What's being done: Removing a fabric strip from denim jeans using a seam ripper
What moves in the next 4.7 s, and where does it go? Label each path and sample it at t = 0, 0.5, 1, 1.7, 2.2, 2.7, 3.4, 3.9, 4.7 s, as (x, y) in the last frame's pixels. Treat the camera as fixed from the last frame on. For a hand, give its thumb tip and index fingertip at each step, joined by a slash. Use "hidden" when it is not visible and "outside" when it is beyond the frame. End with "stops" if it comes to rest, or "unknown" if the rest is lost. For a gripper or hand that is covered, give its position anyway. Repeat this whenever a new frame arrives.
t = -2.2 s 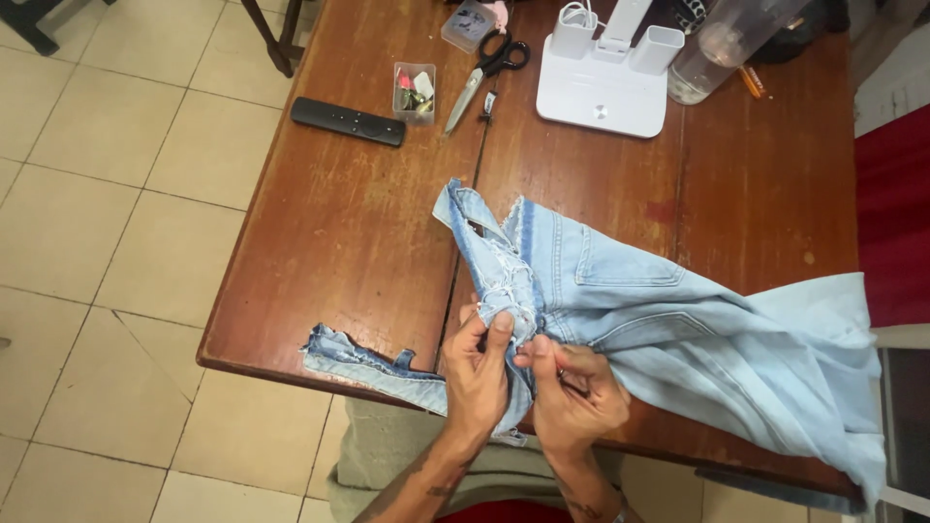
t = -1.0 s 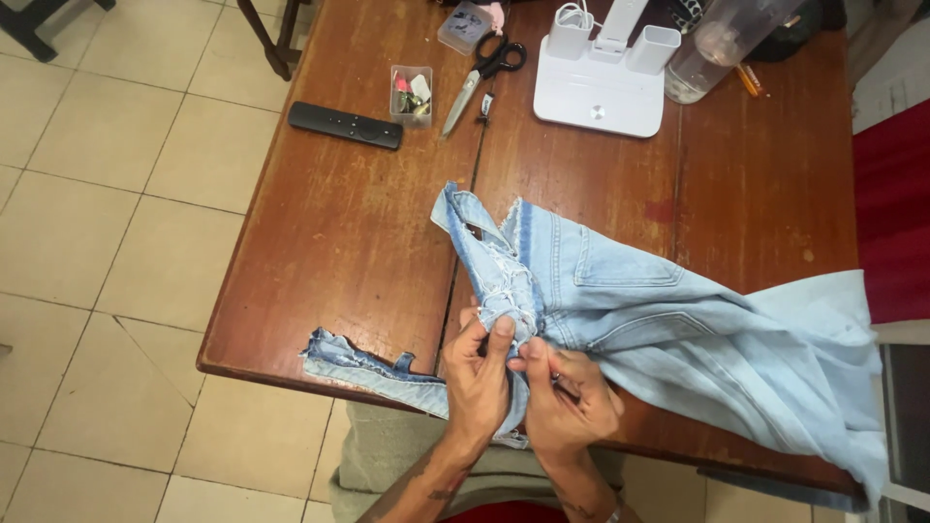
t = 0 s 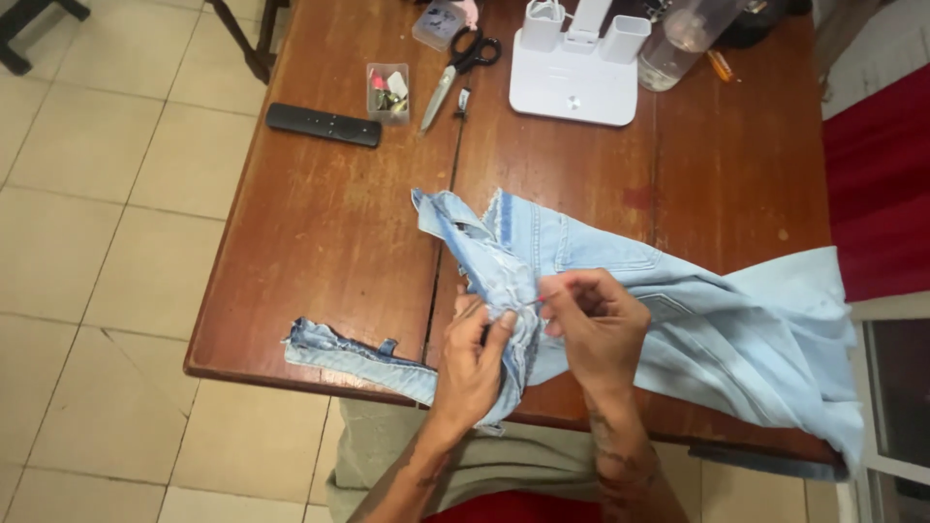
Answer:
light blue denim jeans: (610, 305) (614, 304) (628, 301) (628, 299) (618, 296) (616, 292) stops
red seam ripper: (549, 298) (571, 291) (562, 290) (562, 288) (559, 332) (549, 323) (544, 322) (539, 319) (606, 302)
left hand: (512, 309)/(508, 342) (491, 300)/(491, 321) (523, 289)/(517, 307) (508, 287)/(511, 309) (518, 292)/(514, 316) (514, 290)/(521, 309) (515, 291)/(519, 316) (516, 292)/(515, 321) (508, 292)/(507, 309)
right hand: (544, 277)/(554, 285) (581, 284)/(574, 280) (519, 283)/(533, 275) (527, 278)/(545, 273) (547, 330)/(571, 326) (554, 330)/(561, 331) (540, 329)/(551, 333) (532, 328)/(548, 332) (590, 302)/(604, 297)

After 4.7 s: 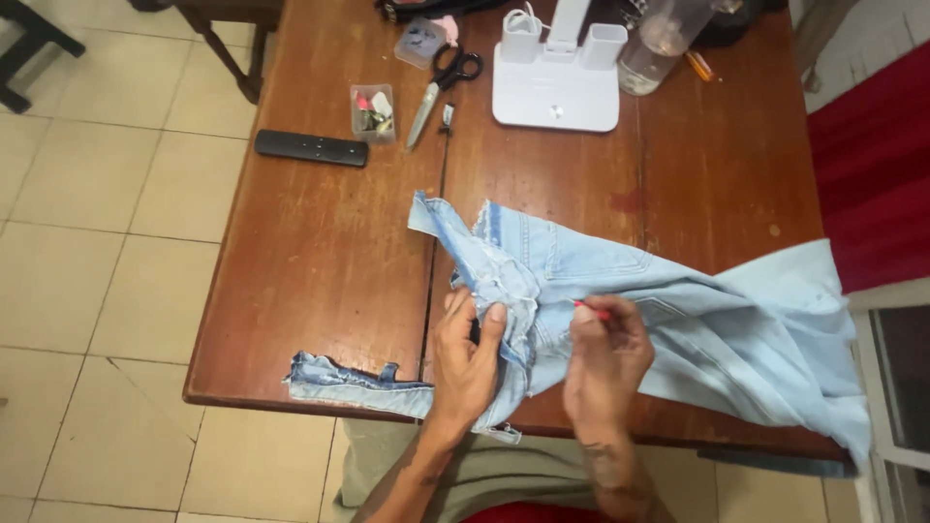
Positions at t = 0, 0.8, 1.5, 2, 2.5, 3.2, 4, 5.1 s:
light blue denim jeans: (602, 298) (609, 309) (605, 311) (603, 310) (604, 305) (612, 310) stops
red seam ripper: (596, 311) (562, 305) (531, 300) (540, 305) (538, 295) (534, 278) (521, 267) (500, 274)
left hand: (496, 306)/(497, 323) (496, 313)/(500, 317) (508, 305)/(503, 343) (491, 288)/(498, 303) (484, 284)/(481, 321) (473, 331)/(452, 358) (403, 275)/(425, 313) (422, 199)/(423, 215)
right hand: (580, 312)/(593, 305) (523, 298)/(516, 320) (511, 302)/(506, 308) (514, 298)/(508, 284) (520, 287)/(509, 280) (489, 281)/(506, 295) (504, 252)/(504, 288) (473, 263)/(495, 298)

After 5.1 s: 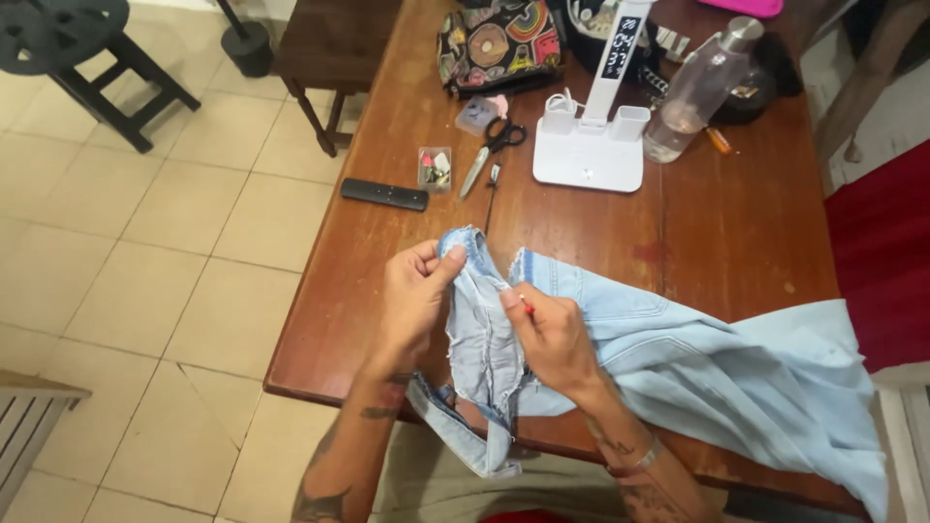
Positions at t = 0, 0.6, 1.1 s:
light blue denim jeans: (622, 349) (666, 346) (647, 348)
red seam ripper: (527, 307) (573, 261) (572, 287)
left hand: (470, 244)/(469, 256) (453, 141)/(461, 200) (521, 306)/(502, 266)
right hand: (507, 296)/(523, 326) (549, 246)/(568, 281) (541, 272)/(545, 299)

